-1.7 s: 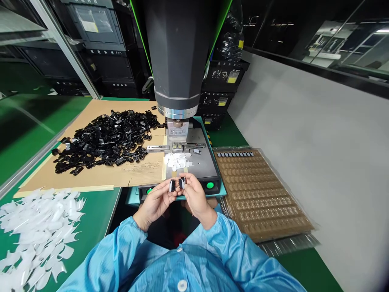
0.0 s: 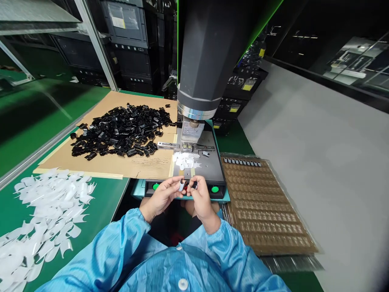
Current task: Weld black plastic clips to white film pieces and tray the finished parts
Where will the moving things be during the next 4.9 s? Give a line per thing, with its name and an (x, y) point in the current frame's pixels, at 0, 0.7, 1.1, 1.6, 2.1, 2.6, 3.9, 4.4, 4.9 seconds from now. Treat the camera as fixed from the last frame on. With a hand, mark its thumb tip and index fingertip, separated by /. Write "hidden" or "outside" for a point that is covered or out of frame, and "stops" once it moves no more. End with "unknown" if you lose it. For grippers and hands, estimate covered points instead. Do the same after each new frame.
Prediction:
black clip with white film: (194, 185) hidden hidden hidden hidden (196, 192) (193, 197) (195, 193) (196, 192)
left hand: (181, 185)/(184, 178) (184, 193)/(185, 184) (183, 192)/(185, 184) (183, 193)/(186, 185) (184, 192)/(185, 184) (182, 190)/(184, 182) (180, 189)/(186, 184) (182, 190)/(184, 181) (183, 193)/(186, 185)
right hand: (190, 189)/(191, 181) (190, 186)/(190, 188) (190, 187)/(190, 188) (191, 188)/(190, 189) (191, 188)/(190, 189) (190, 189)/(190, 190) (188, 192)/(186, 194) (190, 190)/(189, 189) (191, 188)/(190, 188)

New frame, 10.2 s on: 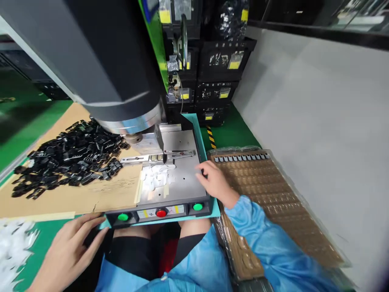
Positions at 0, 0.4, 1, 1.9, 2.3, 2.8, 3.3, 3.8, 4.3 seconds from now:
white film piece: hidden (171, 178) (183, 172) (157, 157) hidden hidden hidden hidden hidden
right hand: (199, 173)/(196, 169) (174, 181)/(172, 182) (184, 175)/(180, 169) (158, 165)/(154, 157) (158, 167)/(151, 155) (117, 169)/(108, 160) (118, 183)/(126, 176) (123, 179)/(126, 174) (154, 165)/(154, 161)

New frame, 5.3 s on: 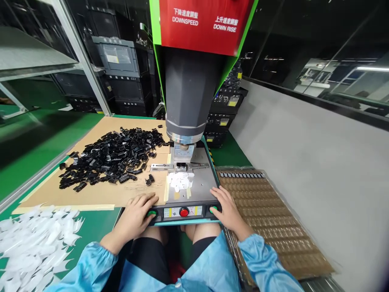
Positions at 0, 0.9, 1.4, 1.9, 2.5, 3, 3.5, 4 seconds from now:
black clip with white film: (179, 165) hidden hidden (177, 166) (182, 199) (181, 207) (178, 208) (180, 211)
black clip with white film: (184, 165) hidden hidden (187, 166) (188, 197) (188, 206) (191, 207) (193, 210)
left hand: (154, 209)/(160, 197) (158, 181)/(161, 180) (150, 176)/(152, 173) (185, 167)/(183, 162) (183, 204)/(180, 196) (183, 212)/(180, 205) (177, 207)/(179, 201) (179, 209)/(182, 204)
right hand: (214, 204)/(209, 190) (214, 206)/(209, 193) (205, 190)/(203, 181) (184, 166)/(186, 159) (186, 202)/(186, 193) (185, 209)/(187, 200) (192, 207)/(190, 198) (191, 213)/(190, 201)

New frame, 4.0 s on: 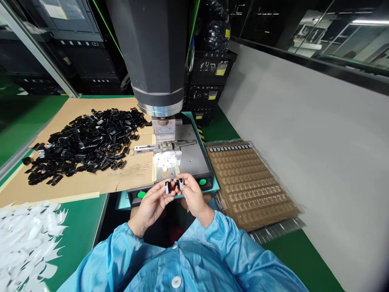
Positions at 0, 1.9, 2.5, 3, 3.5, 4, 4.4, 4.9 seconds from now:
black clip with white film: (181, 184) (251, 154) (252, 153) (252, 150) stops
white film piece: hidden hidden hidden hidden (179, 161) (182, 158) (181, 151) hidden
right hand: (179, 187)/(178, 177) (253, 154)/(256, 152) (253, 153)/(254, 151) (233, 148)/(233, 146) (178, 167)/(177, 159) (185, 160)/(183, 161) (185, 151)/(180, 150) (170, 150)/(168, 147)

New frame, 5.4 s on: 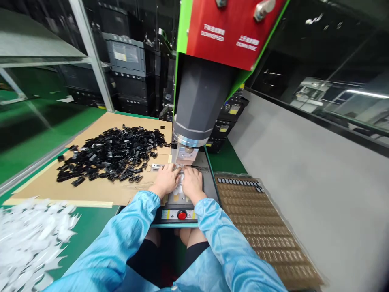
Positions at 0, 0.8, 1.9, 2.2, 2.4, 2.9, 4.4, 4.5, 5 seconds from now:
black clip with white film: hidden hidden (180, 168) (181, 167) (181, 167) hidden hidden (178, 165) (183, 193)
black clip with white film: hidden (140, 176) (185, 169) (187, 168) (187, 168) hidden (189, 168) (189, 167) (188, 193)
left hand: (181, 176)/(181, 169) (135, 180)/(135, 178) (181, 172)/(181, 167) (168, 186)/(166, 172) (148, 210)/(155, 188) (160, 203)/(162, 192) unknown
right hand: (185, 177)/(183, 168) (139, 179)/(141, 174) (185, 173)/(184, 165) (202, 189)/(200, 178) (214, 212)/(211, 195) (207, 207)/(203, 195) (185, 167)/(187, 162) (186, 166)/(187, 162) (186, 197)/(187, 188)

